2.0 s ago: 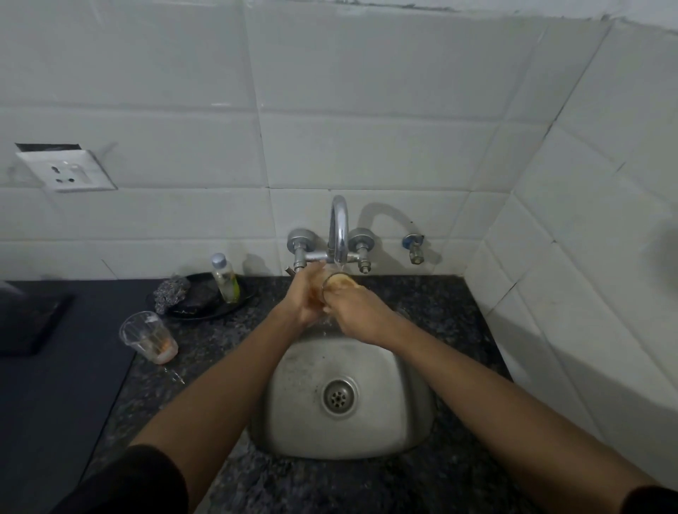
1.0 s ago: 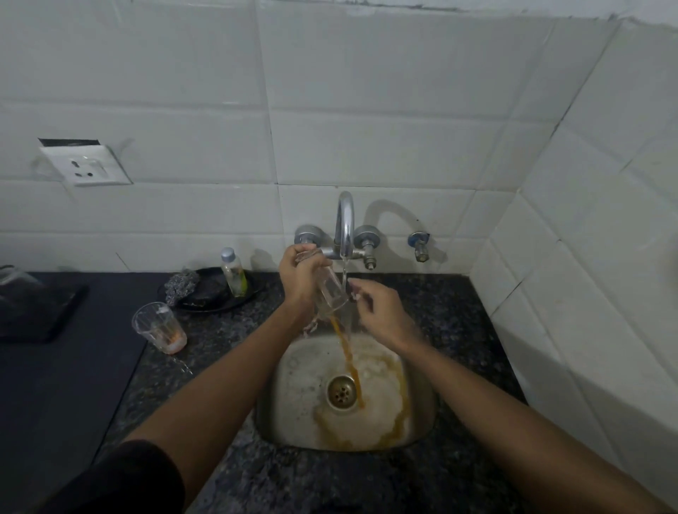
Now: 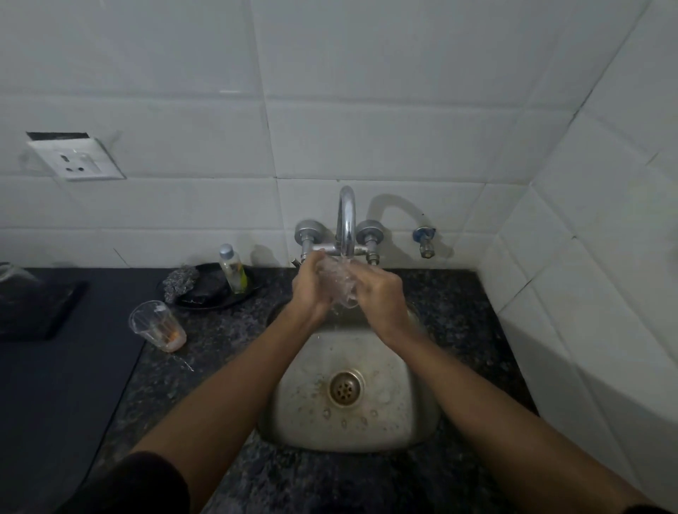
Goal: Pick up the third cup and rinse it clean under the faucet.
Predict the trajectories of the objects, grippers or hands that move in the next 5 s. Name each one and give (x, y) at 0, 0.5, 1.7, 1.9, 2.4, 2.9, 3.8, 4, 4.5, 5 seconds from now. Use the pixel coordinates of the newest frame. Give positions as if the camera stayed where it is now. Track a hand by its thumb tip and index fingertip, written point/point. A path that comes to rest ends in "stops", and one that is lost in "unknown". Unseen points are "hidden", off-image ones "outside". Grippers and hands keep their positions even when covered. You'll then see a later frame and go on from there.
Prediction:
clear drinking glass: (339, 283) (332, 285) (335, 286) (336, 287) (333, 286) (332, 289) (335, 289) (338, 290) (341, 297) (356, 297)
left hand: (333, 252)/(340, 266) (329, 251)/(345, 268) (333, 249)/(346, 264) (335, 240)/(351, 258) (329, 248)/(347, 261) (324, 249)/(345, 268) (332, 257)/(350, 265) (331, 258)/(348, 264) (337, 266)/(341, 261) (346, 294)/(346, 259)
right hand: (352, 276)/(345, 258) (338, 288)/(326, 271) (343, 287)/(332, 268) (339, 289)/(329, 273) (343, 285)/(334, 262) (341, 293)/(325, 275) (338, 287)/(335, 266) (351, 283)/(347, 267) (336, 318)/(336, 290) (352, 294)/(347, 296)

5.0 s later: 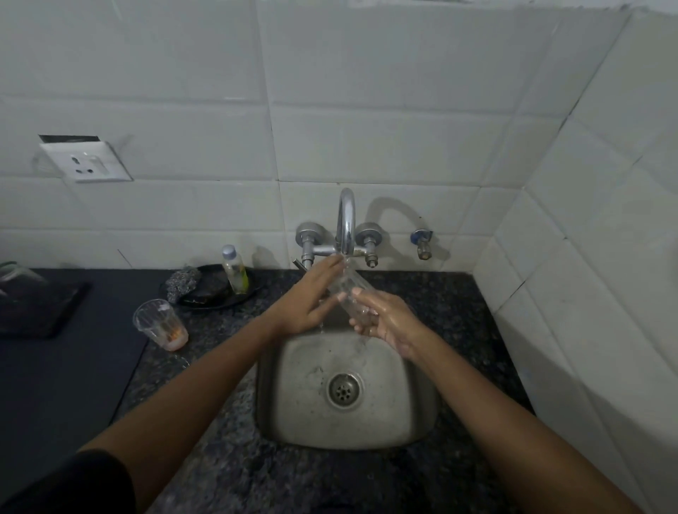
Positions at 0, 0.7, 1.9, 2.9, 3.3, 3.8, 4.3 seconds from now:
clear drinking glass: (355, 296) (357, 290) (351, 293) (354, 293) (356, 287) (342, 295) (337, 287)
left hand: (345, 293)/(345, 259) (341, 293)/(347, 266) (342, 302)/(344, 269) (342, 302)/(348, 269) (347, 295)/(349, 266) (346, 271)/(357, 283) (337, 276)/(356, 278)
right hand: (351, 292)/(346, 295) (341, 298)/(355, 285) (342, 303)/(355, 281) (338, 285)/(352, 278) (340, 292)/(360, 273) (348, 315)/(338, 276) (347, 305)/(343, 291)

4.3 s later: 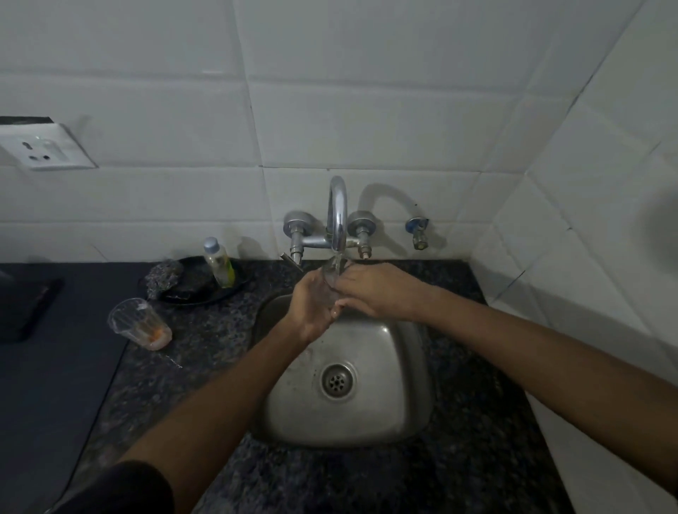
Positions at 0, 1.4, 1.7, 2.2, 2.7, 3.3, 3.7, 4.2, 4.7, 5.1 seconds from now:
clear drinking glass: (329, 284) (331, 287) (331, 283) (333, 286) (332, 295) (330, 287) (326, 293) (329, 292) (336, 311) (335, 306)
left hand: (329, 271)/(349, 273) (328, 278)/(346, 273) (328, 277)/(344, 273) (331, 274)/(353, 274) (336, 279)/(350, 283) (327, 276)/(347, 278) (323, 284)/(340, 288) (318, 280)/(342, 286) (316, 271)/(317, 280) (297, 254)/(293, 246)
right hand: (340, 304)/(336, 289) (330, 301)/(342, 294) (333, 302)/(335, 291) (344, 299)/(339, 293) (352, 299)/(346, 301) (334, 306)/(332, 297) (325, 313)/(327, 313) (309, 308)/(335, 287) (324, 318)/(329, 315) (322, 324)/(332, 291)

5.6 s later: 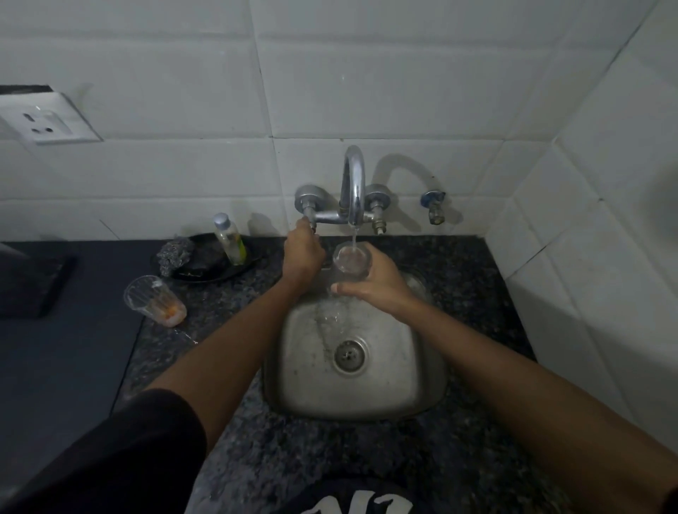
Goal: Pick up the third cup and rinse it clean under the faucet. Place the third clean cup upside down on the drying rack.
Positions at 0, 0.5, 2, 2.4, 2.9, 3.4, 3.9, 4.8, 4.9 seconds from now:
clear drinking glass: (347, 269) (359, 270) (351, 271) (344, 281) (194, 278) outside (22, 254) stops
left hand: (313, 238)/(312, 229) (319, 262)/(307, 237) (311, 277)/(290, 250) (303, 280)/(282, 253) (142, 324)/(115, 308) outside (13, 337)/outside stops
right hand: (333, 290)/(344, 255) (338, 284)/(355, 253) (331, 289)/(352, 253) (324, 298)/(344, 267) (170, 301)/(192, 263) outside/(3, 247) outside/(22, 246) (9, 273)/(26, 249) (7, 274)/(23, 245)

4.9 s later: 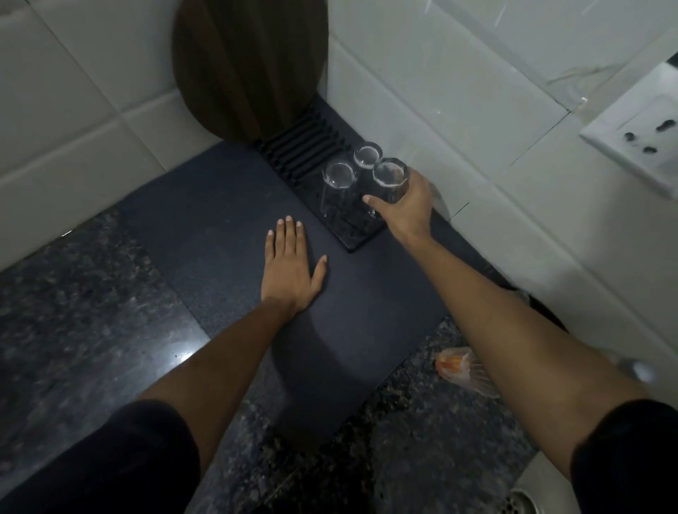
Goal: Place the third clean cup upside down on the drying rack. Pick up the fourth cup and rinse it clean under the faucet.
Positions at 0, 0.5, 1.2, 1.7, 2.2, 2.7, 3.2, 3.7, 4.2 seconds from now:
clear ribbed drinking glass: (469, 372) (469, 372) (567, 481) outside outside outside outside outside outside
left hand: (323, 255)/(296, 224) (353, 312)/(334, 273) (468, 442)/(474, 397) outside outside outside outside outside outside
right hand: (366, 199)/(394, 177) (465, 291)/(490, 269) (552, 501)/(609, 471) outside outside outside outside outside outside

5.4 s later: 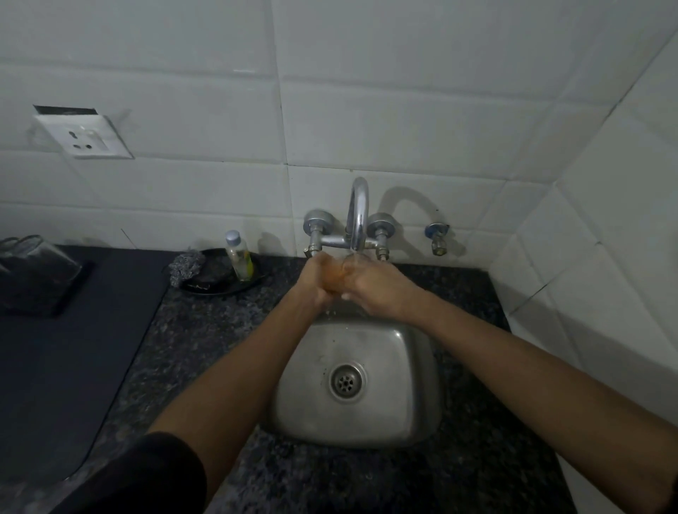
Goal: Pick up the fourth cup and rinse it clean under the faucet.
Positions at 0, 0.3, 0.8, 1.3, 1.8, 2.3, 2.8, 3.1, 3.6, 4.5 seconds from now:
clear ribbed drinking glass: (344, 273) (345, 272) (345, 273) (342, 273) (347, 276) (353, 277) (348, 287) (344, 286) (339, 278) (346, 279)
left hand: (331, 254)/(351, 265) (333, 250)/(356, 263) (332, 254)/(355, 263) (334, 252)/(355, 264) (338, 256)/(354, 266) (339, 261)/(357, 268) (336, 260)/(336, 263) (339, 258)/(327, 257) (337, 241)/(324, 243) (338, 240)/(361, 254)
right hand: (342, 291)/(341, 285) (347, 290)/(341, 276) (332, 273)/(332, 284) (338, 296)/(337, 285) (341, 297)/(331, 283) (333, 289)/(324, 278) (346, 277)/(335, 275) (370, 283)/(354, 294) (356, 287)/(352, 257) (358, 268)/(349, 250)

